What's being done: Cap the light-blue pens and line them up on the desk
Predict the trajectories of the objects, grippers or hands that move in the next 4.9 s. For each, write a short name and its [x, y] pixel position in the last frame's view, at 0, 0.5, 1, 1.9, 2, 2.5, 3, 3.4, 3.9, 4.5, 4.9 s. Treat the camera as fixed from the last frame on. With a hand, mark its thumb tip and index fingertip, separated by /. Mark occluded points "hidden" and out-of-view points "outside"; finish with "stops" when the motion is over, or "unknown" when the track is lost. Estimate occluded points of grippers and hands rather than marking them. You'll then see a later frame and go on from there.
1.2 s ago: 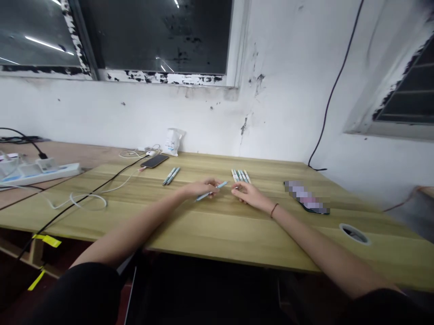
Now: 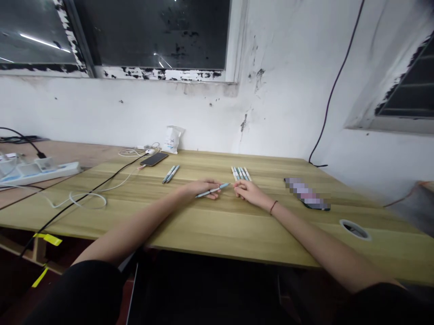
left hand: [221, 187]/[224, 188] [222, 187]/[224, 185] [224, 191]/[225, 185] [222, 186]/[224, 189] [221, 186]/[224, 188] [225, 190]/[225, 189] [225, 188]/[224, 191] [226, 189]/[225, 192] [225, 190]/[220, 196] stops

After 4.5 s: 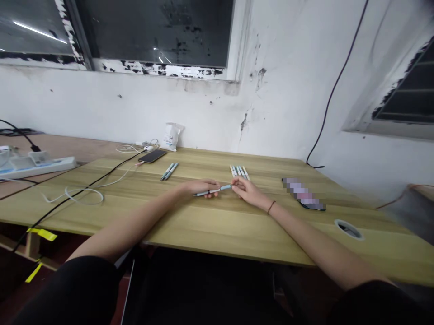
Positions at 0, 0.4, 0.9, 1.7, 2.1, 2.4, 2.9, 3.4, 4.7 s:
light-blue pen: [214, 190] [214, 192] [214, 191] [214, 191] [214, 190] [214, 190] [219, 185] [219, 182] [222, 178]
left hand: [222, 190]/[219, 195] [221, 192]/[220, 195] [223, 191]/[220, 195] [225, 190]/[225, 191] [225, 191]/[221, 192] [225, 193]/[219, 192] [225, 189]/[224, 185] [224, 185]/[225, 183] [219, 181]/[220, 180]

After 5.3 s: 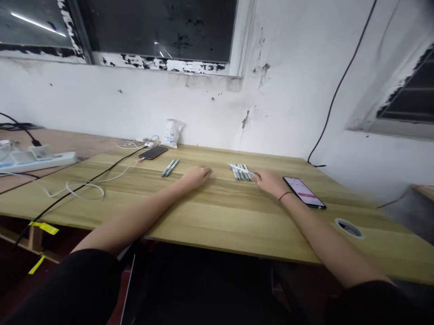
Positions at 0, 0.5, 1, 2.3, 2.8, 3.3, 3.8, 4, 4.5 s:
light-blue pen: [243, 170] [253, 173] [255, 173] [251, 171] stops
light-blue pen: [172, 168] [174, 166] [175, 165] [198, 167] [216, 172] [223, 178] [227, 178] stops
left hand: [211, 172]/[211, 174] [183, 161]/[183, 159] [179, 164]/[175, 164] [202, 164]/[203, 162] [217, 167]/[212, 147] [215, 174]/[216, 172] [216, 173]/[217, 176] stops
right hand: [254, 175]/[253, 178] [255, 176]/[258, 177] [254, 178]/[253, 176] [255, 179]/[252, 175] [236, 181]/[234, 179] [233, 185]/[230, 187] [236, 189]/[237, 193] [240, 184]/[241, 191] [240, 184]/[239, 188]

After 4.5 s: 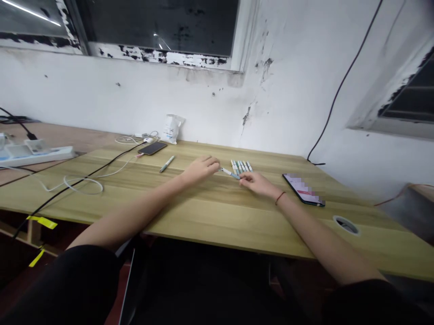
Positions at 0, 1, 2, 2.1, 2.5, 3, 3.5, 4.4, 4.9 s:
light-blue pen: [227, 172] [224, 175] [220, 179] [220, 180] [221, 181] [219, 183] [218, 183] [215, 185] [215, 186]
left hand: [218, 171]/[219, 170] [220, 178]/[220, 173] [225, 181]/[225, 182] [227, 181]/[226, 180] [228, 180]/[229, 181] [228, 183]/[230, 179] [225, 179]/[228, 180] [226, 187]/[231, 181] [227, 186]/[231, 181]

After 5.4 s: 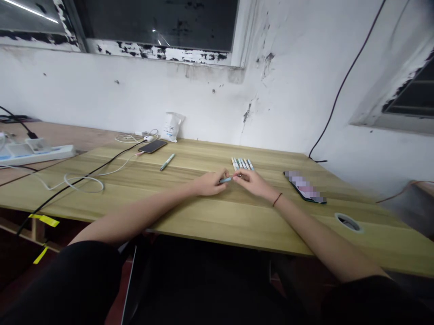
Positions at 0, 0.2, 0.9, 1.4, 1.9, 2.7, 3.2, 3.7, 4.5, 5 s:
light-blue pen: [217, 183] [217, 181] [221, 175] [221, 178] [221, 180] [219, 182] stops
left hand: [226, 186]/[228, 179] [225, 183]/[227, 176] [227, 174]/[227, 177] [229, 174]/[224, 181] [230, 174]/[225, 183] [231, 176]/[223, 183] stops
right hand: [233, 178]/[233, 181] [234, 179]/[233, 176] [239, 171]/[241, 170] [238, 171]/[240, 170] [237, 175]/[236, 173] [235, 176]/[235, 179] [236, 176]/[235, 173] [235, 175]/[235, 180] [235, 178]/[234, 175] [235, 175]/[235, 178]

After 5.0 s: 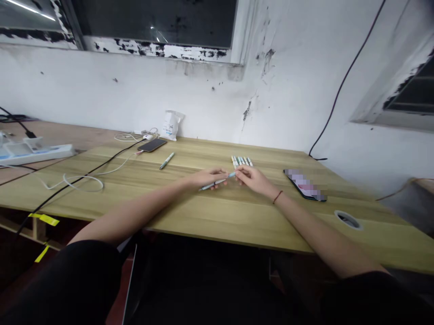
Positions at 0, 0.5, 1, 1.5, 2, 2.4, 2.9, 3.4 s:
light-blue pen: [218, 181] [218, 181] [219, 181] [220, 181] [221, 180] [223, 175] [226, 172] [249, 147]
left hand: [231, 176]/[231, 178] [231, 176]/[230, 180] [231, 176]/[231, 181] [230, 182]/[231, 180] [230, 179]/[232, 176] [229, 173]/[230, 176] [223, 175]/[224, 174] [218, 159]/[221, 147]
right hand: [235, 173]/[235, 176] [238, 172]/[235, 171] [237, 172]/[236, 175] [237, 172]/[237, 176] [237, 171]/[240, 179] [239, 170]/[237, 168] [240, 173]/[240, 176] [264, 156]/[262, 157]

